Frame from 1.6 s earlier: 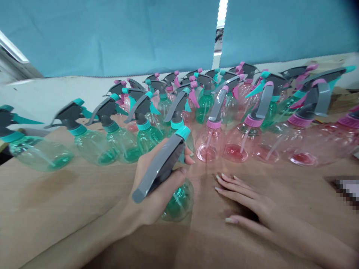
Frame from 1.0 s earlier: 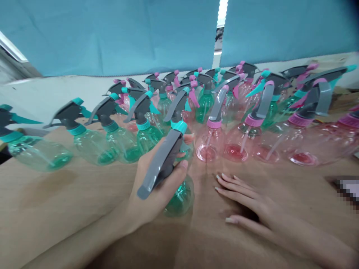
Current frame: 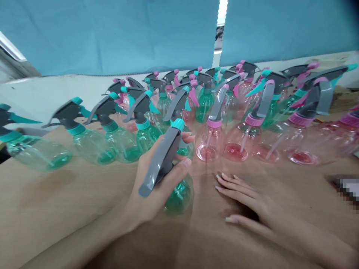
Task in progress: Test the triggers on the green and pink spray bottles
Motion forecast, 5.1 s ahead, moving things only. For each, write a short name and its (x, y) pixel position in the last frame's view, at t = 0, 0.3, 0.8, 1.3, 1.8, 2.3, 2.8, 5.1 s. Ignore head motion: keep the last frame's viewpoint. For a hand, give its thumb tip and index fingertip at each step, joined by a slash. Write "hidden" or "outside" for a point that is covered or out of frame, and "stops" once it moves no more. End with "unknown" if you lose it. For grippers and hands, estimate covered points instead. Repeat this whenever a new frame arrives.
left hand: (190, 161)/(192, 138) (191, 158)/(193, 138) (189, 162)/(192, 147) (181, 172)/(187, 161) (183, 168)/(197, 147) (191, 163)/(195, 142) (190, 160)/(195, 142) (188, 170)/(198, 143)

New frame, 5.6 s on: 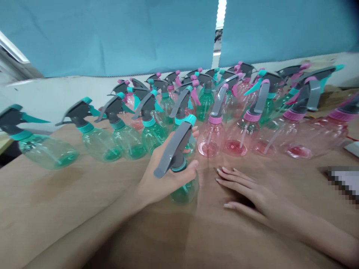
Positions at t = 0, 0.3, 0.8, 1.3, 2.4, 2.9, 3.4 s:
green spray bottle: (181, 167) (181, 168) (179, 171) (127, 194) (63, 156) (69, 150) (70, 147)
green spray bottle: (95, 137) (95, 137) (95, 137) (95, 137) (101, 147) (105, 145) (98, 153)
left hand: (197, 160)/(198, 130) (199, 165)/(194, 134) (191, 185)/(180, 155) (134, 212)/(132, 181) (60, 157)/(61, 150) (67, 149)/(66, 142) (65, 144)/(63, 137)
right hand: (229, 204)/(217, 180) (226, 205)/(216, 179) (193, 208)/(191, 165) (148, 213)/(151, 176) (80, 153)/(91, 146) (85, 154)/(95, 148) (77, 162)/(88, 154)

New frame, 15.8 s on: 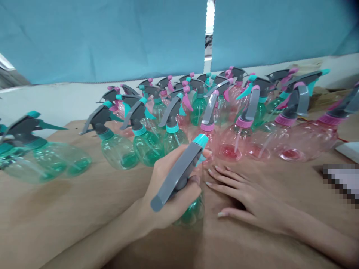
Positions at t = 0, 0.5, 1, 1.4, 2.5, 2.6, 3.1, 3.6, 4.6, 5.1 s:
right hand: (221, 215)/(207, 181) (215, 213)/(201, 180) (216, 211)/(202, 179) (216, 208)/(202, 181) stops

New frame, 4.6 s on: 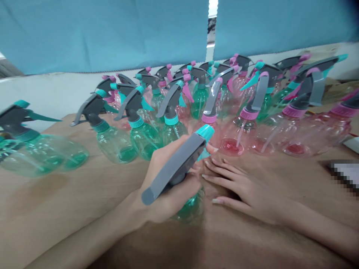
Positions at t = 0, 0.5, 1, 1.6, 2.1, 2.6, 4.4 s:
green spray bottle: (183, 181) hidden hidden (188, 184) (184, 188) hidden (83, 147)
right hand: (217, 201)/(203, 175) (216, 201)/(203, 176) (216, 201)/(203, 175) (216, 203)/(203, 175) (212, 199)/(202, 177) (173, 201)/(165, 191) (103, 150)/(109, 120)

